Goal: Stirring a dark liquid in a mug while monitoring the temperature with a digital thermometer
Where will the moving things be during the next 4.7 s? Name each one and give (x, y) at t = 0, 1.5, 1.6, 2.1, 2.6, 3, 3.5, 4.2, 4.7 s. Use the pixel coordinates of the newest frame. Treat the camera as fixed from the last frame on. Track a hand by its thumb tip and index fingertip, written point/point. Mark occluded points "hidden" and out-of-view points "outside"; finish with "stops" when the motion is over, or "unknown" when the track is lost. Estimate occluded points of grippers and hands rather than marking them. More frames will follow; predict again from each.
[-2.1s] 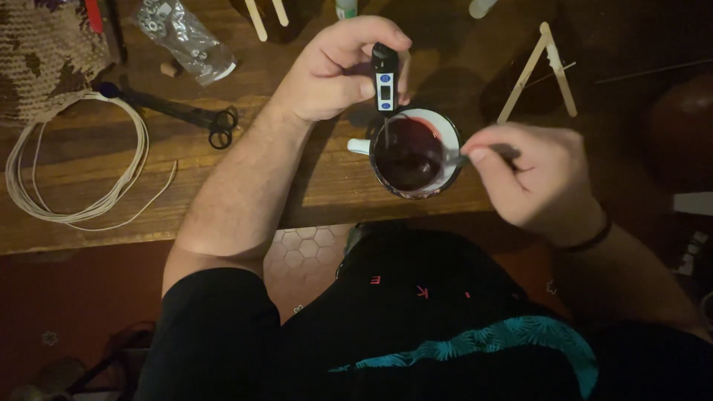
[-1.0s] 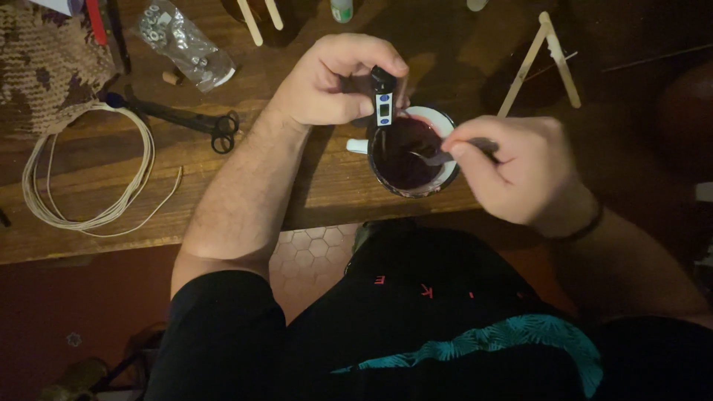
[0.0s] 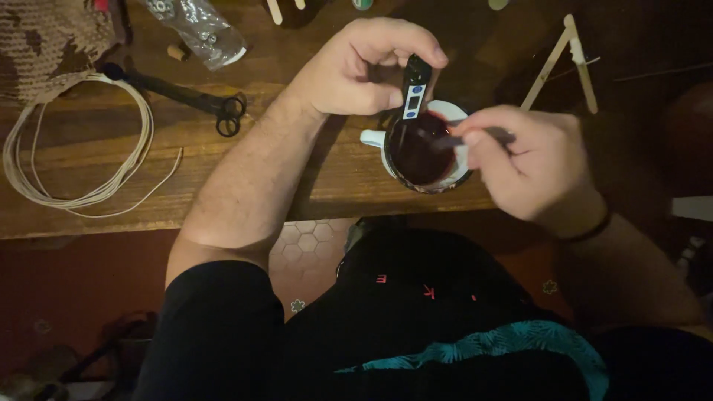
metal stirring spoon: (448, 141) (454, 149) (469, 140) (453, 136) (467, 149) (472, 140) (451, 151) (452, 149) (453, 157)
right hand: (475, 129)/(458, 130) (474, 131)/(456, 138) (488, 119)/(479, 133) (473, 126)/(455, 127) (483, 124)/(474, 127) (486, 120)/(478, 125) (469, 136)/(459, 136) (471, 145)/(457, 136) (471, 150)/(458, 143)

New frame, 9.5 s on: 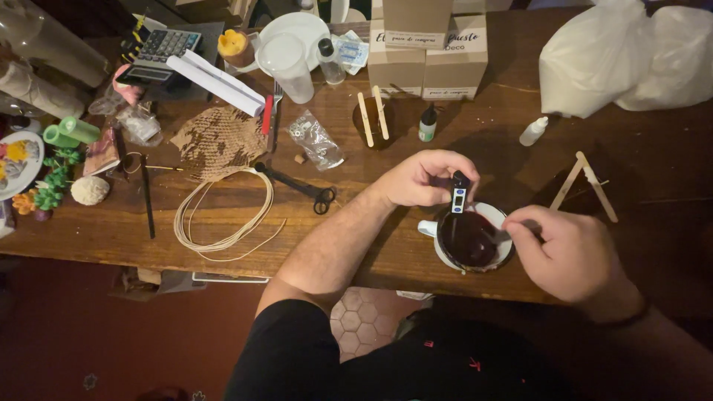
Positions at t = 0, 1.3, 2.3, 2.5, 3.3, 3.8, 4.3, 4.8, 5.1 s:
metal stirring spoon: (501, 235) (499, 231) (490, 246) (501, 231) (497, 229) (489, 235) (488, 244) (499, 237) (488, 242)
right hand: (515, 225)/(508, 226) (519, 229)/(506, 224) (504, 238)/(495, 236) (516, 230)/(505, 222) (515, 229)/(504, 223) (501, 235)/(490, 227) (503, 237)/(494, 236) (515, 232)/(507, 229) (503, 242)/(495, 235)

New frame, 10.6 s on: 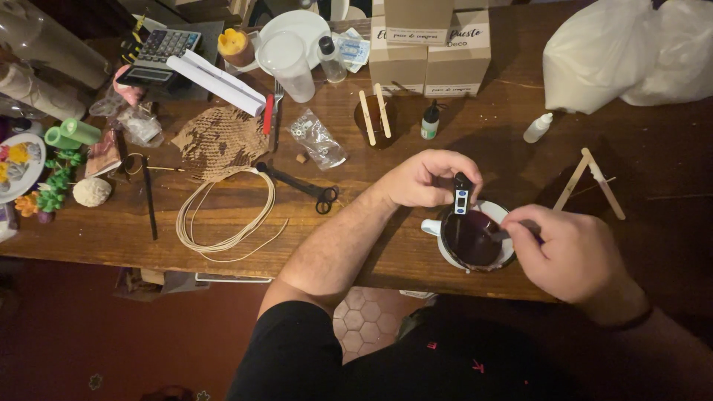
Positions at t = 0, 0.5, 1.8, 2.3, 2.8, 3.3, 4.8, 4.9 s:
right hand: (516, 227)/(508, 226) (518, 225)/(509, 224) (519, 224)/(510, 223) (513, 227)/(503, 221) (503, 230)/(495, 225) (506, 233)/(496, 234) (524, 228)/(512, 223) (514, 227)/(504, 220)

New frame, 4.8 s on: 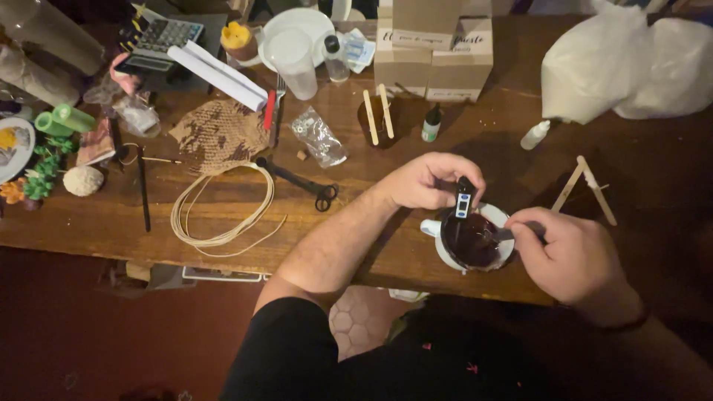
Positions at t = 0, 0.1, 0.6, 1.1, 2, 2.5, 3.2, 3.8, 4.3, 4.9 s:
black and white digital thermometer: (462, 205) (463, 206) (462, 205) (464, 203) (463, 203) (464, 201) (462, 198) (461, 198) (460, 197) (464, 186)
metal stirring spoon: (502, 235) (498, 231) (490, 233) (490, 241) (492, 251) (505, 232) (504, 226) (503, 228) (505, 233) (502, 222)
left hand: (461, 203)/(477, 188) (461, 205)/(479, 188) (461, 202)/(478, 185) (459, 203)/(478, 184) (460, 202)/(480, 184) (460, 200)/(479, 182) (459, 196)/(478, 179) (459, 197)/(477, 179) (459, 197)/(475, 179) (461, 184)/(481, 166)
right hand: (522, 229)/(510, 225) (513, 228)/(503, 221) (505, 234)/(497, 226) (505, 239)/(498, 234) (506, 246)/(498, 245) (522, 228)/(514, 229) (524, 222)/(514, 222) (518, 224)/(510, 221) (522, 223)/(512, 227) (519, 214)/(509, 215)

